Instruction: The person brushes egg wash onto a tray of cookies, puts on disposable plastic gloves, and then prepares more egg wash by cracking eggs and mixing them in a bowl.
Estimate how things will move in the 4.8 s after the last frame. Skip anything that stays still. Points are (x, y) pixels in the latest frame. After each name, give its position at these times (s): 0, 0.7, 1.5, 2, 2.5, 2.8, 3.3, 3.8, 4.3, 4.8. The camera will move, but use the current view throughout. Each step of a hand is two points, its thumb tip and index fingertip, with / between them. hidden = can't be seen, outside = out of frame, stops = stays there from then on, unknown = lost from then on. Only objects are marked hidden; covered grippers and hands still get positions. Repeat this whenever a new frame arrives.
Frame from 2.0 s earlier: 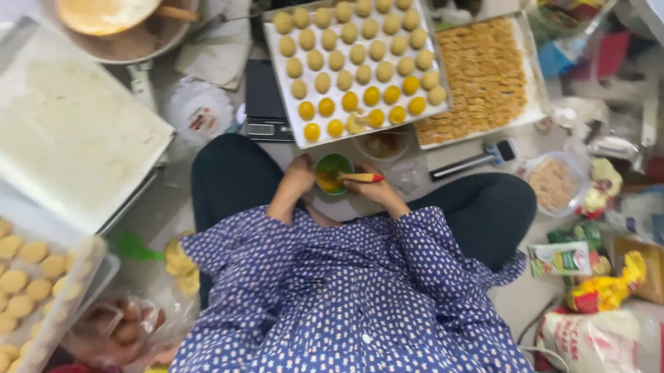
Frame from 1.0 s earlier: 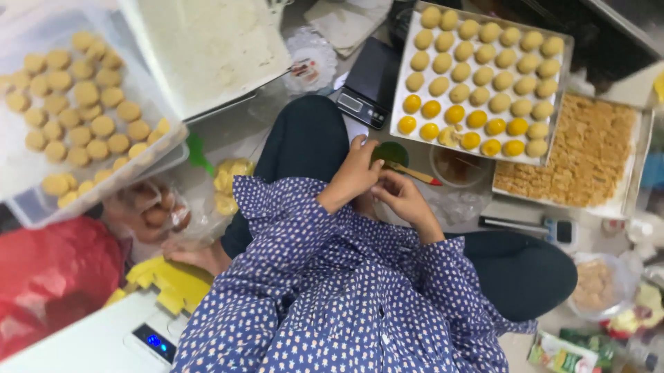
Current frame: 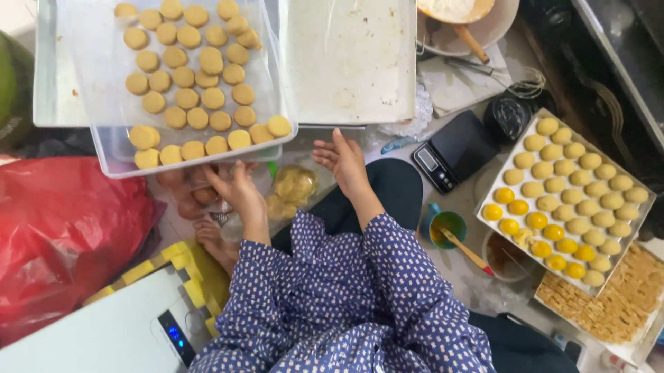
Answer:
left hand: (240, 159)/(199, 160) (235, 138)/(192, 147) (238, 126)/(206, 127) (275, 152)/(267, 151) (297, 166)/(281, 171) (331, 172)/(282, 164) (344, 183)/(353, 175) (333, 181)/(330, 183) (398, 199)/(404, 196) (442, 243)/(453, 242)
right hand: (335, 129)/(330, 136) (341, 113)/(335, 120) (346, 85)/(340, 96) (313, 140)/(316, 141) (324, 144)/(327, 139) (333, 156)/(336, 146) (337, 176)/(337, 171) (352, 164)/(359, 148) (389, 199)/(382, 189) (389, 189)/(430, 152)

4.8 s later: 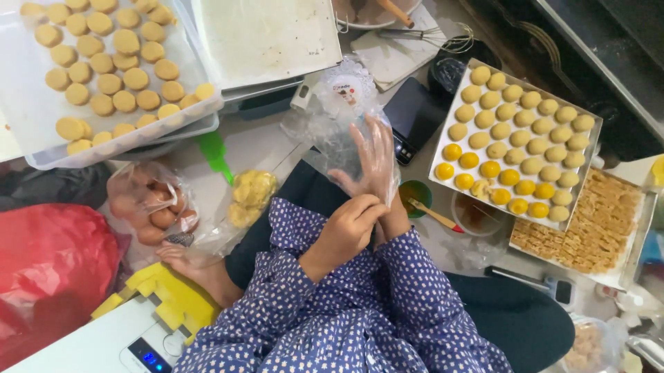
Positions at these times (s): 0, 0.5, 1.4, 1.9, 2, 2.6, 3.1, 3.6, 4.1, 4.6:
left hand: (380, 211)/(390, 207) (339, 177)/(324, 165) (357, 192)/(362, 190) (373, 228)/(371, 231) (370, 230)/(368, 231) (305, 152)/(304, 155) (354, 190)/(341, 181) (337, 180)/(325, 167) (333, 194)/(336, 185) (287, 141)/(282, 140)
right hand: (324, 170)/(351, 124) (351, 162)/(379, 127) (370, 152)/(361, 147) (421, 137)/(384, 108) (413, 132)/(373, 106) (395, 137)/(354, 123) (372, 139)/(366, 130) (388, 124)/(359, 101) (373, 116)/(344, 93) (362, 116)/(328, 102)

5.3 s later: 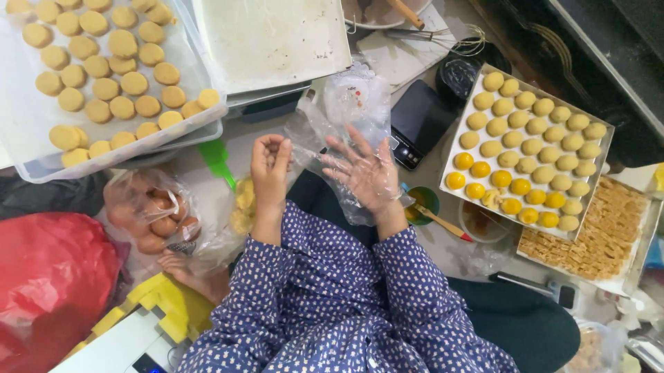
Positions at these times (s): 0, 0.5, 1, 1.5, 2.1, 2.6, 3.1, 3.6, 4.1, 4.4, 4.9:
left hand: (287, 141)/(281, 140) (295, 140)/(278, 132) (382, 211)/(381, 210) (243, 128)/(232, 130) (236, 132)/(234, 135) (257, 160)/(253, 160) (291, 173)/(286, 170) (275, 176)/(250, 166) (348, 205)/(352, 195) (367, 206)/(373, 210) (372, 203)/(367, 206)
right hand: (391, 139)/(349, 127) (394, 143)/(362, 125) (411, 141)/(379, 110) (336, 118)/(320, 111) (298, 124)/(293, 122) (279, 133)/(276, 133) (289, 156)/(292, 154) (301, 169)/(305, 164) (385, 188)/(363, 191) (407, 209)/(407, 208) (395, 237)/(401, 204)

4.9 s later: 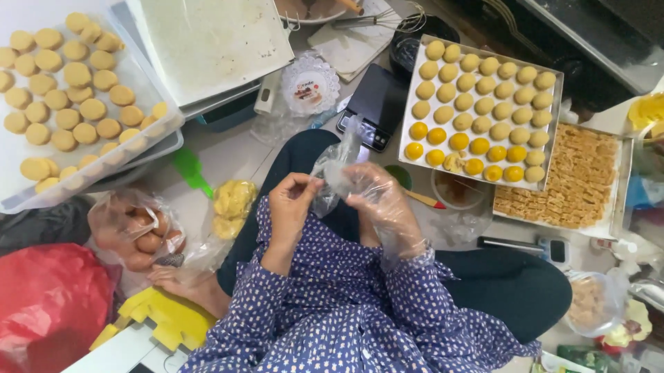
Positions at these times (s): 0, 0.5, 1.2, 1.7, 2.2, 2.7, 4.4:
left hand: (322, 179)/(319, 182) (317, 178)/(322, 174) (334, 187)/(346, 162) (333, 164)/(333, 155) (370, 134)/(354, 108) (323, 120)/(332, 92) (242, 149)/(254, 105)
right hand: (339, 203)/(343, 172) (344, 179)/(347, 177) (336, 192)/(341, 188) (333, 203)/(336, 204) (330, 209)/(335, 215) (323, 216)/(326, 221) (339, 183)/(305, 185)

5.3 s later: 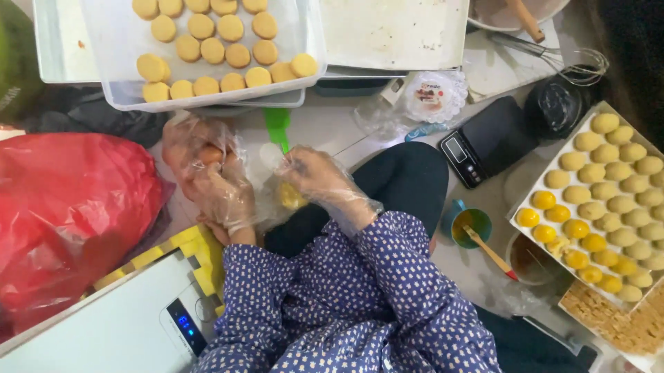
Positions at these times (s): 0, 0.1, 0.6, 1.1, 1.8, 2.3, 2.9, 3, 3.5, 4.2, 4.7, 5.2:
brown egg: (211, 156) (208, 153) (221, 164) (226, 175) (239, 176) (263, 180) (380, 187) (420, 203) (533, 294) (500, 311) (488, 278) (491, 272)
left hand: (217, 163)/(205, 154) (213, 160)/(201, 150) (218, 154)/(207, 145) (232, 158)/(215, 159) (256, 173)/(214, 158) (278, 176)/(229, 161) (370, 169)/(387, 166) (408, 183)/(428, 179) (521, 292)/(534, 267) (430, 235)/(426, 216) (462, 219)/(457, 199) (483, 213)/(488, 199)
right hand: (281, 173)/(282, 163) (280, 165)/(277, 158) (298, 160)/(296, 150) (310, 157)/(315, 154) (311, 159)/(313, 156) (312, 159)/(315, 157) (444, 185)/(416, 178) (470, 217)/(454, 202) (553, 302)/(542, 278) (505, 309)/(506, 297) (487, 268)/(492, 260) (483, 269)/(498, 266)

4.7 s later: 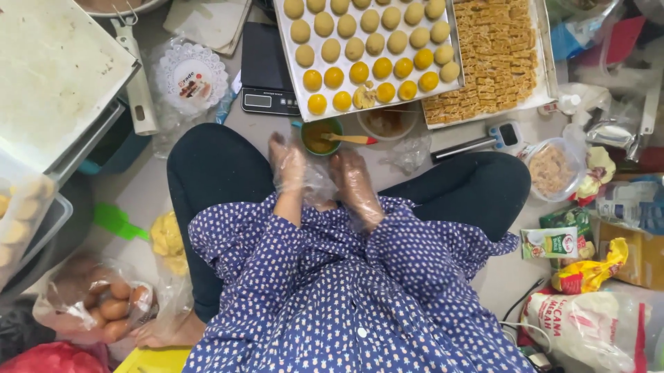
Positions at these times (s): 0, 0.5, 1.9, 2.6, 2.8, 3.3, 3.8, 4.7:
brown egg: (343, 166) (350, 157) (204, 131) (112, 135) (103, 140) (92, 162) stops
dark teal plastic container: (116, 148) (116, 148) (116, 148) (121, 163) (114, 163) (54, 159) stops
left hand: (295, 142)/(281, 131) (300, 124)/(297, 109) (136, 154)/(106, 138) (157, 164)/(149, 163) (151, 173)/(146, 168) (110, 172)/(82, 149) (109, 169)/(90, 154) (113, 168)/(95, 153)
right hand: (332, 161)/(335, 150) (342, 161)/(352, 147) (208, 123)/(198, 119) (97, 124)/(107, 119) (83, 133)/(98, 129) (59, 144)/(74, 157) (84, 167)/(79, 154) (89, 169)/(77, 153)

